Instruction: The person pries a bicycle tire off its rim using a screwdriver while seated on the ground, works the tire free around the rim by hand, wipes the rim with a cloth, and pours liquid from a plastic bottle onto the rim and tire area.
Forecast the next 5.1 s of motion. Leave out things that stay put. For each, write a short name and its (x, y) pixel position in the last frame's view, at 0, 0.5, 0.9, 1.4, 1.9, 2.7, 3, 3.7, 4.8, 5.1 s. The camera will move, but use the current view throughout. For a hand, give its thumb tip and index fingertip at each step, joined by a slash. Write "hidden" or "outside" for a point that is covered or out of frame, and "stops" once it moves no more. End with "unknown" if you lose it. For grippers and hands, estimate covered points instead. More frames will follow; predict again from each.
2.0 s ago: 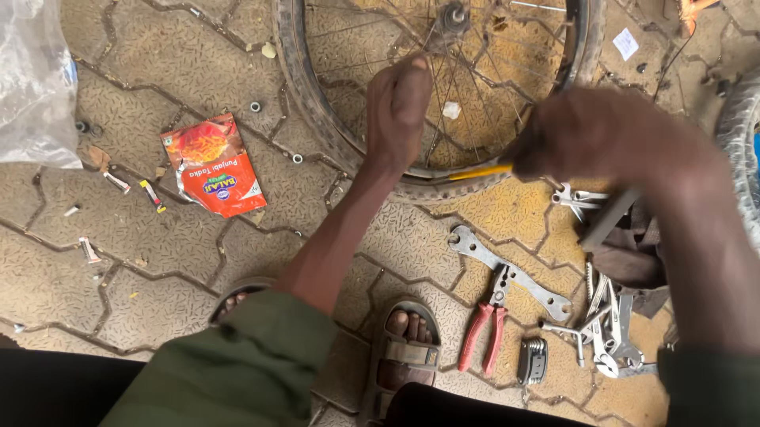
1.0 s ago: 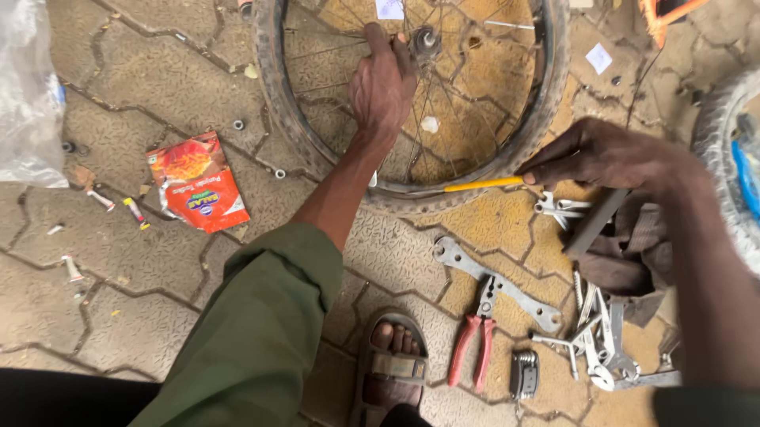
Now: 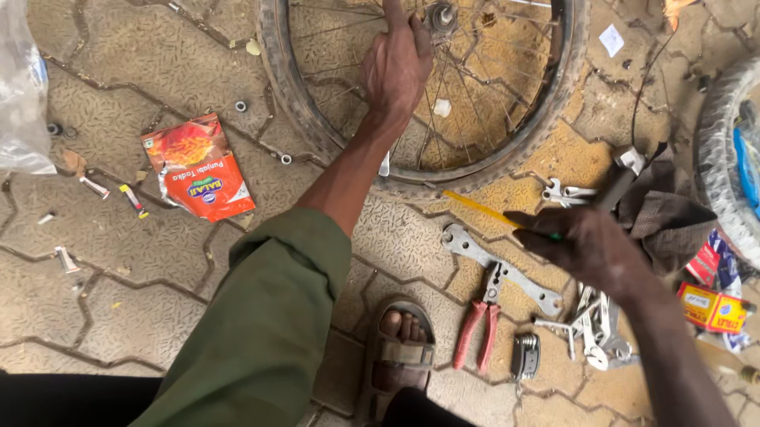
yellow-shaft screwdriver with green handle: (505, 219) (478, 164) (463, 123) (463, 123) (480, 94) (445, 50) (437, 78) (433, 112) hidden hidden
bent screwdriver with reddish-brown handle: (387, 152) (385, 155) (385, 152) (450, 37) (476, 16) (564, 201) hidden hidden (456, 226) (454, 212)
left hand: (414, 20)/outside (417, 18)/(399, 10) (416, 16)/(401, 17) outside (522, 86)/(487, 53) outside/(464, 46) (467, 34)/(461, 74) (462, 93)/(473, 98) (448, 122)/(442, 151) (440, 110)/(444, 135)
right hand: (509, 237)/(496, 214) (484, 156)/(506, 167) outside (414, 20)/outside outside (524, 217)/(535, 181) (496, 235)/(488, 210) (503, 189)/(497, 183) (457, 246)/(456, 217) (462, 246)/(454, 217)

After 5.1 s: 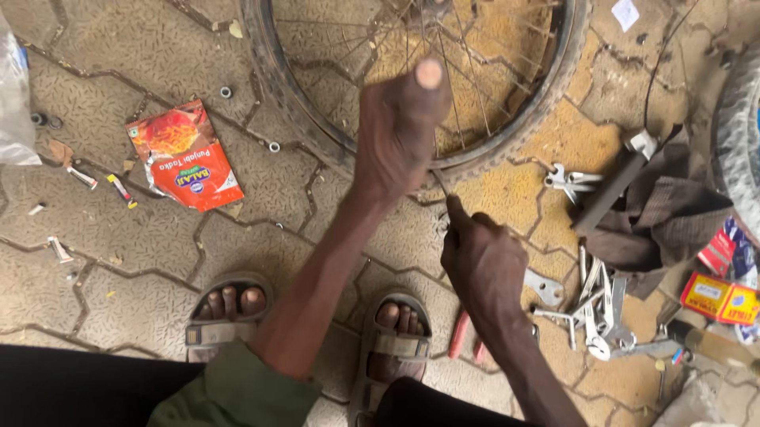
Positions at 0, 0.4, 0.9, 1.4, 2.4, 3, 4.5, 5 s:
bicycle wheel with tire: (416, 24) (416, 24) (416, 24) (416, 24) (418, 1) outside (406, 1) (411, 2)
bent screwdriver with reddish-brown handle: (451, 202) (447, 203) (450, 196) (468, 148) (456, 140) hidden (489, 175) (503, 257)
left hand: (419, 95)/(431, 122) (411, 90)/(425, 123) (437, 51)/(428, 103) outside/(421, 2) outside outside outside unknown
right hand: (459, 237)/(451, 207) (454, 229)/(450, 198) (457, 214)/(450, 188) (455, 124)/(475, 141) (437, 85)/(468, 84) (445, 161)/(453, 165) (487, 192)/(490, 175) (516, 270)/(533, 264)

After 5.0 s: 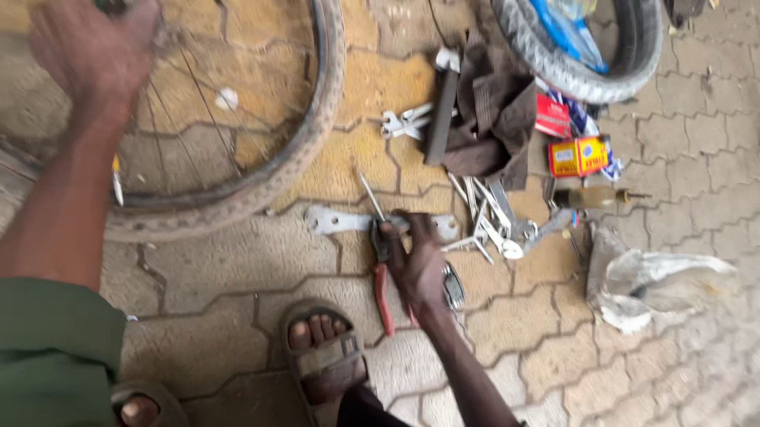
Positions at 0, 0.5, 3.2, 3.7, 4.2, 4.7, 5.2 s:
bicycle wheel with tire: (125, 31) (116, 31) hidden hidden hidden (165, 35) (165, 30)
yellow-shaft screwdriver with green handle: hidden (96, 80) hidden hidden hidden (171, 70) (160, 53)
small green-handled screwdriver: hidden (448, 149) (309, 200) (302, 209) (300, 212) (295, 211) (299, 136)
dark brown cloth: (493, 113) (560, 110) (421, 90) stops
right hand: (400, 225)/(412, 211) (586, 130)/(627, 118) (308, 216)/(297, 201) (303, 240)/(285, 208) (303, 239)/(283, 205) (290, 233)/(272, 199) (232, 61)/(247, 71)

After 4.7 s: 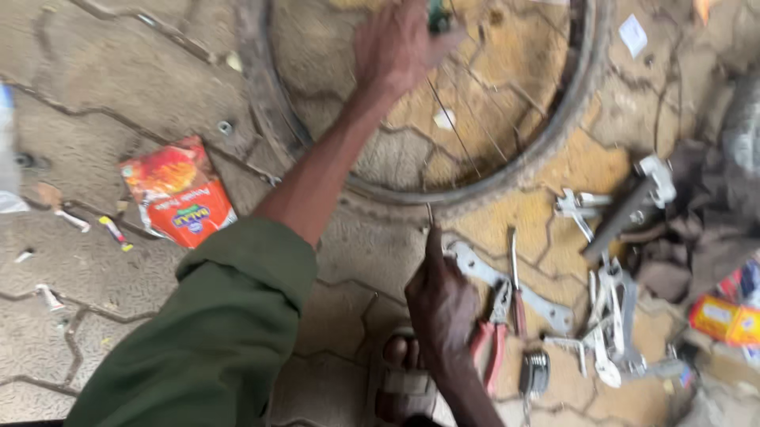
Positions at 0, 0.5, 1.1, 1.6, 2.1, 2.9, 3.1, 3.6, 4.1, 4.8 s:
yellow-shaft screwdriver with green handle: (410, 71) (409, 53) (407, 60) (409, 53) (413, 53) (411, 51) (412, 51) (415, 54) (410, 53) (409, 52)
small green-handled screwdriver: (432, 232) (478, 172) (476, 152) (492, 175) (622, 135) (469, 221) (488, 205) (479, 209) (477, 204) (444, 233)
left hand: (457, 25)/outside (460, 24)/outside (469, 20)/outside (457, 12)/outside (457, 16)/(430, 2) (455, 18)/outside (462, 16)/outside (460, 20)/(436, 15) (459, 25)/(435, 17) (454, 22)/outside
right hand: (432, 258)/(434, 221) (477, 93)/(480, 104) (498, 47)/(504, 65) (483, 157)/(512, 164) (644, 126)/(648, 135) (482, 247)/(477, 231) (485, 207)/(485, 196) (481, 216)/(468, 208) (482, 212)/(469, 206) (442, 262)/(447, 230)

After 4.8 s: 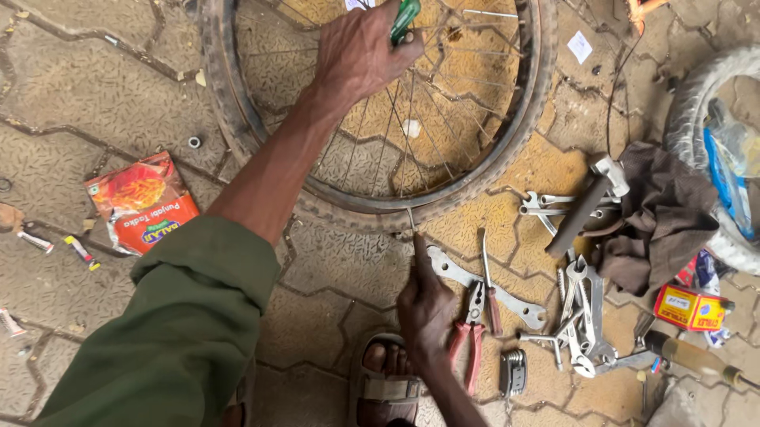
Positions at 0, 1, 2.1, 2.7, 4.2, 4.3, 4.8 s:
small green-handled screwdriver: (417, 237) (411, 235) (417, 232) (440, 200) (474, 178) (444, 178) (623, 220)
left hand: (414, 38)/(400, 15) (413, 36)/(397, 21) (420, 42)/(402, 18) (419, 38)/(398, 26) (418, 35)/(382, 33) (422, 33)/(385, 26) (429, 47)/(389, 25)
right hand: (416, 266)/(419, 234) (405, 263)/(416, 238) (423, 264)/(419, 226) (429, 201)/(428, 206) (449, 153)/(491, 165) (431, 153)/(454, 166) (643, 188)/(639, 185)

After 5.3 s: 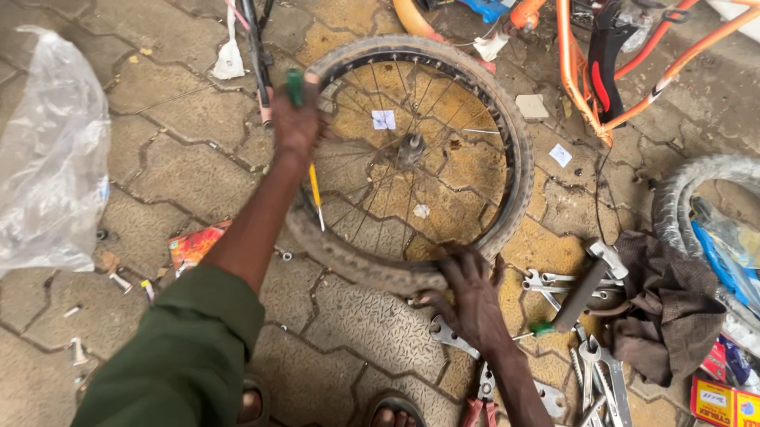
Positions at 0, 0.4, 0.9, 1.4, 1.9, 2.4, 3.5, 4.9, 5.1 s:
bicycle wheel with tire: (406, 164) (401, 159) (408, 147) (407, 150) (407, 146) (408, 144) (403, 146) (483, 44) (449, 29)
yellow-shaft screwdriver with green handle: (309, 154) (302, 134) (362, 125) (383, 121) (440, 224) (412, 218) (360, 219) outside (745, 34)
left hand: (314, 80)/(309, 86) (299, 64)/(301, 62) (391, 48)/(389, 35) (398, 75)/(389, 72) (521, 210)/(504, 228) (464, 230)/(454, 215) (348, 208)/(326, 182) outside (599, 64)/outside
right hand: (428, 289)/(444, 251) (436, 293)/(442, 251) (433, 286)/(440, 248) (437, 289)/(435, 248) (439, 283)/(441, 253) (469, 252)/(499, 212) (409, 229)/(400, 214) (641, 154)/(697, 79) (631, 113)/(680, 33)

